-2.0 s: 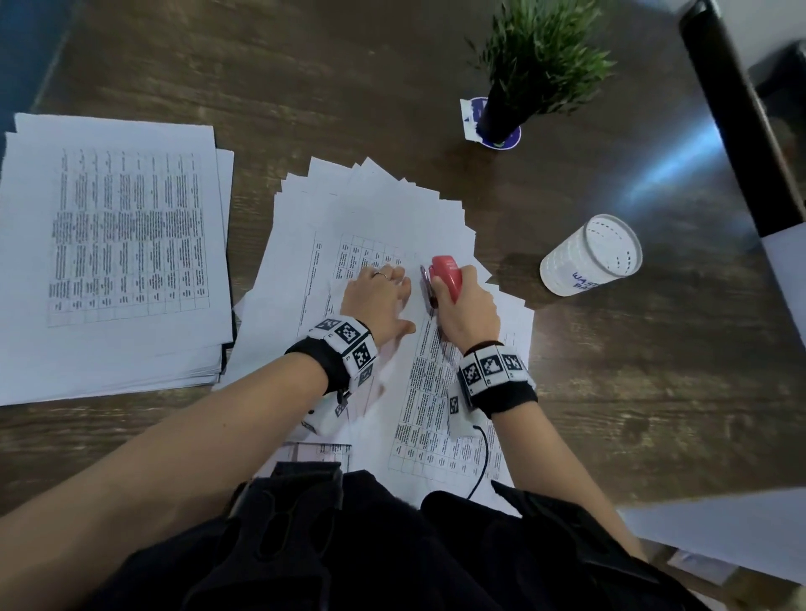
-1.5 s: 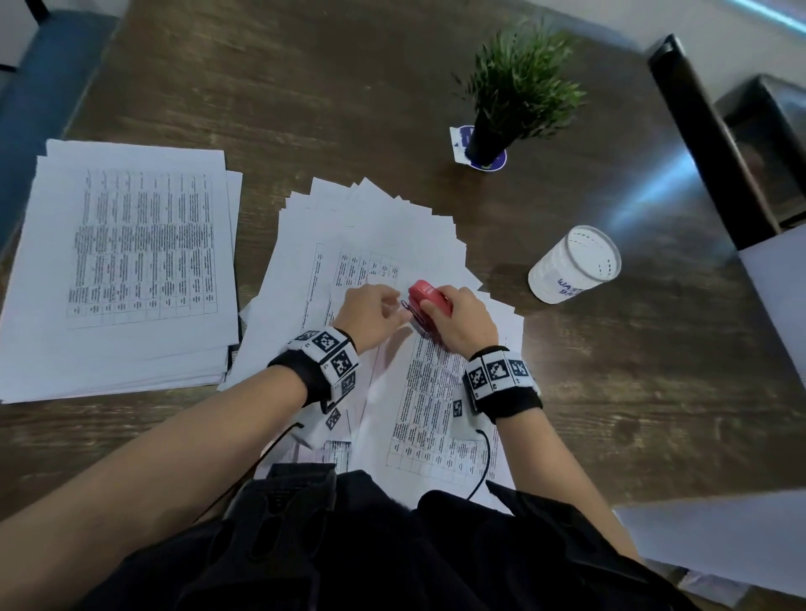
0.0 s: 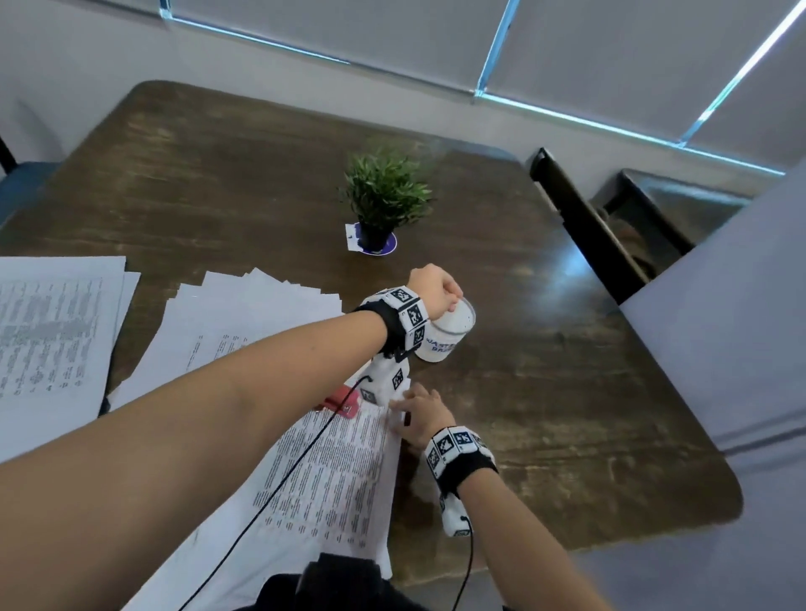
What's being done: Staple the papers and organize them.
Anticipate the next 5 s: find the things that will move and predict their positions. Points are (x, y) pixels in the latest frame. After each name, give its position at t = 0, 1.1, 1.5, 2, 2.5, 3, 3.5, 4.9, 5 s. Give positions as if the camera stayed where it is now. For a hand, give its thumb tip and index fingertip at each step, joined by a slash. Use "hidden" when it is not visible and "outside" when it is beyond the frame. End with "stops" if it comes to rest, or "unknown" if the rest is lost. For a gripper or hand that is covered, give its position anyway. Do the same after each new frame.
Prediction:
red stapler: (343, 402) (324, 301) (328, 304) (328, 304) hidden hidden hidden (315, 293) (318, 296)
set of printed sheets: (321, 479) (328, 438) (330, 444) (334, 438) (317, 288) (291, 284) (292, 282) (193, 431) (190, 430)
left hand: (449, 297)/(458, 302) (291, 415)/(257, 378) (297, 432)/(264, 384) (300, 393)/(294, 400) (288, 289)/(278, 269) (258, 226)/(231, 217) (264, 256)/(245, 240) (162, 444)/(134, 443) (164, 440)/(127, 443)
right hand: (395, 421)/(389, 404) (331, 306)/(337, 301) (336, 352)/(339, 335) (350, 347)/(351, 332) (348, 298)/(355, 283) (335, 257)/(344, 238) (332, 274)/(341, 253) (304, 295)/(335, 293) (317, 300)/(340, 294)

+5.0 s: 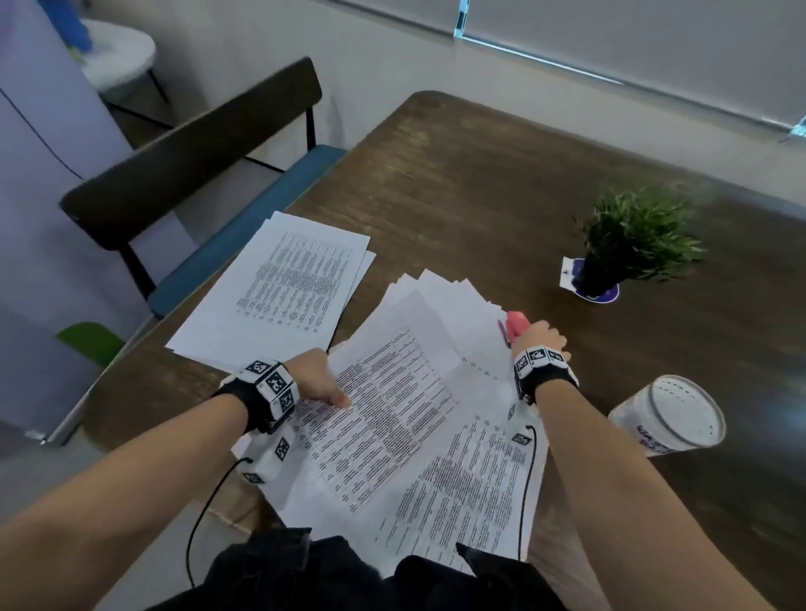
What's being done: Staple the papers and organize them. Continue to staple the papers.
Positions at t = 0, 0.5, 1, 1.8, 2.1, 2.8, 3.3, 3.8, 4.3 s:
red stapler: (516, 326) (528, 270) (497, 277) (512, 325) (504, 337) (485, 365) (485, 365) (485, 365) (496, 368)
set of printed sheets: (378, 411) (395, 410) (393, 411) (385, 360) (384, 323) (357, 304) (297, 288) stops
set of printed sheets: (463, 491) (463, 491) (463, 491) (463, 491) (463, 491) (463, 491) (463, 491) (463, 491) (438, 471)
left hand: (359, 410)/(332, 397) (375, 396)/(352, 370) (376, 395)/(363, 373) (355, 333)/(353, 319) (333, 294)/(334, 282) (297, 308)/(292, 305) (227, 311)/(228, 287) (292, 318)/(304, 313) (391, 408)/(394, 385)
right hand: (514, 330)/(539, 332) (522, 248)/(523, 254) (502, 250)/(486, 271) (503, 312)/(530, 335) (489, 329)/(488, 341) (394, 317)/(400, 318) (382, 352)/(402, 337) (422, 346)/(433, 337) (487, 394)/(522, 384)

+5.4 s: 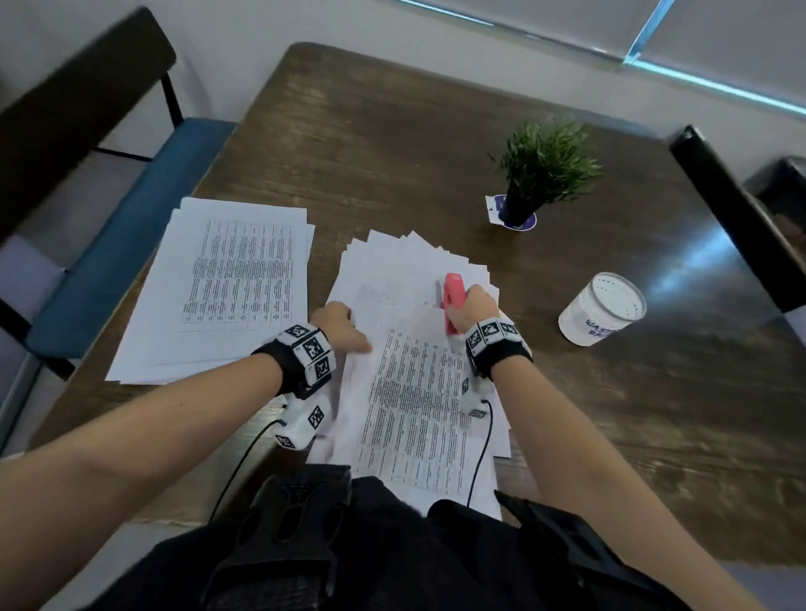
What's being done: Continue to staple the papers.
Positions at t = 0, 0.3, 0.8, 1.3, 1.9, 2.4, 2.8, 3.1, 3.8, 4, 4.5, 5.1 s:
red stapler: (453, 297) (454, 292) (463, 275) (431, 329) (414, 333) (404, 331) (399, 325) (395, 320) (395, 320) (387, 314) (392, 301) (410, 339)
set of printed sheets: (413, 406) (415, 398) (441, 349) (489, 342) (472, 353) (459, 341) (452, 326) (444, 316) (446, 327) (445, 324) (438, 321) (446, 340)
left hand: (368, 351)/(351, 337) (384, 338)/(368, 329) (394, 318)/(368, 298) (378, 336)/(376, 327) (384, 346)/(378, 326) (384, 354)/(373, 352) (379, 355)/(370, 355) (376, 351)/(371, 354) (379, 349)/(372, 351) (379, 349)/(373, 349) (381, 351)/(373, 350) (380, 347)/(362, 341)
right hand: (448, 284)/(464, 303) (450, 293)/(462, 302) (470, 286)/(474, 284) (436, 341)/(447, 334) (411, 337)/(422, 325) (396, 336)/(408, 328) (394, 329)/(407, 324) (392, 324)/(402, 319) (390, 323)/(407, 318) (383, 317)/(395, 313) (388, 301)/(402, 300) (405, 344)/(417, 336)

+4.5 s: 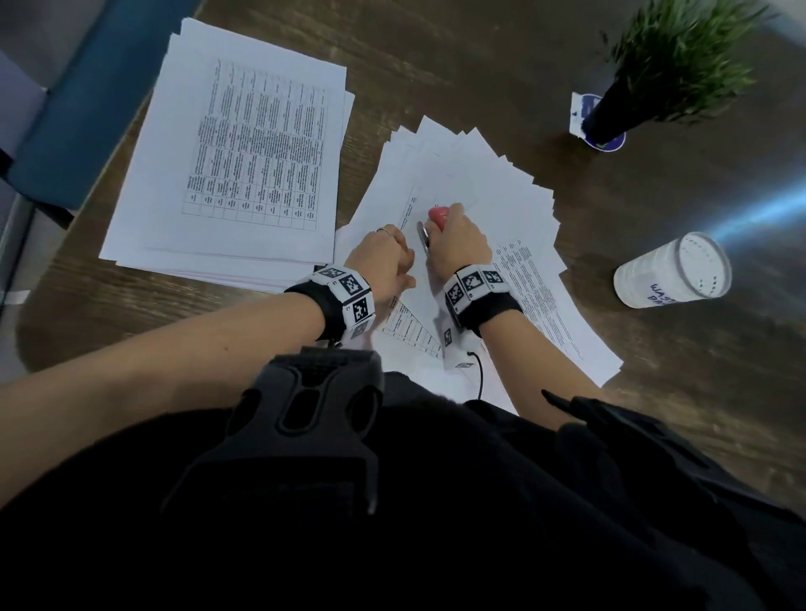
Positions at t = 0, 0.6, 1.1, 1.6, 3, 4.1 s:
red stapler: (437, 219) (450, 269) (433, 262) (433, 259) (420, 224) (418, 260)
left hand: (415, 278)/(405, 272) (414, 272)/(394, 261) (408, 268)/(399, 269) (414, 275)/(389, 261) (412, 278)/(391, 264) (410, 284)/(391, 274)
right hand: (432, 218)/(448, 220) (443, 274)/(457, 266) (431, 271)/(444, 252) (430, 269)/(449, 256) (416, 226)/(435, 229) (416, 261)/(435, 260)

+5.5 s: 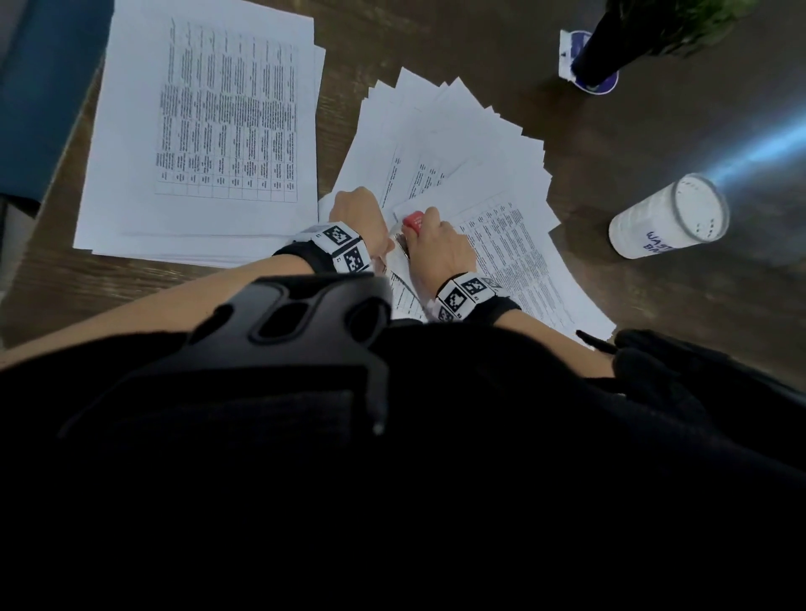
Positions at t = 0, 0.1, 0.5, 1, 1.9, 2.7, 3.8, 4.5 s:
red stapler: (413, 223) (412, 223) (406, 215) (411, 185) (432, 252) (494, 238) (494, 238) (488, 233)
left hand: (396, 245)/(377, 232) (398, 242)/(378, 233) (396, 241)/(378, 231) (391, 244)/(377, 235) (420, 268)/(423, 261) (347, 232)/(354, 238) (365, 209)/(377, 227) (375, 210)/(380, 223)
right hand: (406, 224)/(426, 230) (408, 224)/(428, 229) (399, 215)/(419, 218) (403, 181)/(423, 192) (458, 213)/(453, 259) (405, 214)/(399, 202) (390, 225)/(386, 221) (482, 244)/(493, 229)

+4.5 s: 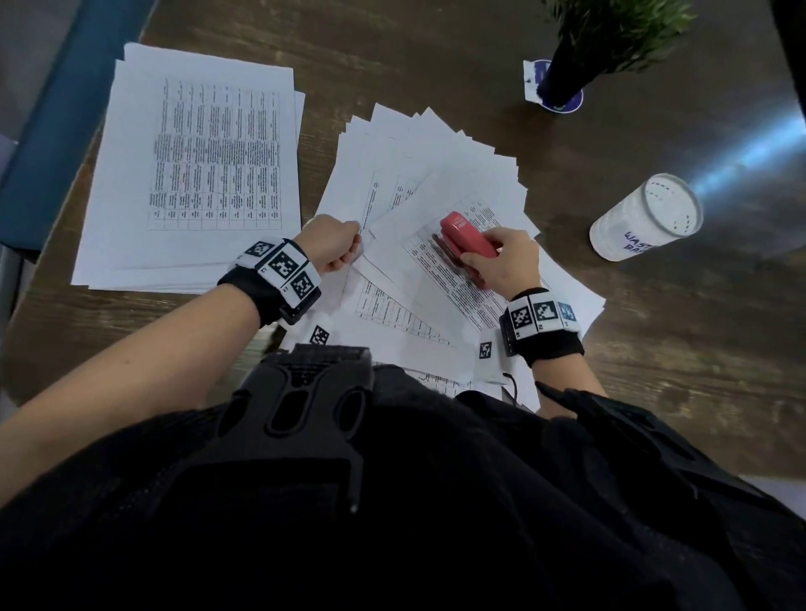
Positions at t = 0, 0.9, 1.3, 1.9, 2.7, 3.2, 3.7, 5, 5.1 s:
red stapler: (467, 244) (447, 274) (447, 274) (447, 274) (447, 274) (447, 274) (447, 274) (443, 259) (489, 224)
set of printed sheets: (485, 262) (485, 262) (485, 262) (485, 262) (485, 262) (485, 262) (485, 262) (470, 285) (450, 289)
left hand: (355, 230)/(360, 241) (303, 244)/(319, 264) (304, 248)/(322, 265) (329, 259)/(344, 279) (371, 288)/(379, 298) (391, 284)/(405, 291) (538, 267)/(542, 284) (396, 238)/(390, 227) (402, 256)/(375, 234)
right hand: (462, 255)/(472, 240) (356, 295)/(357, 297) (357, 296)/(356, 300) (382, 286)/(380, 285) (374, 313)/(374, 309) (390, 297)/(387, 283) (555, 311)/(560, 295) (466, 271)/(467, 261) (505, 240)/(508, 236)

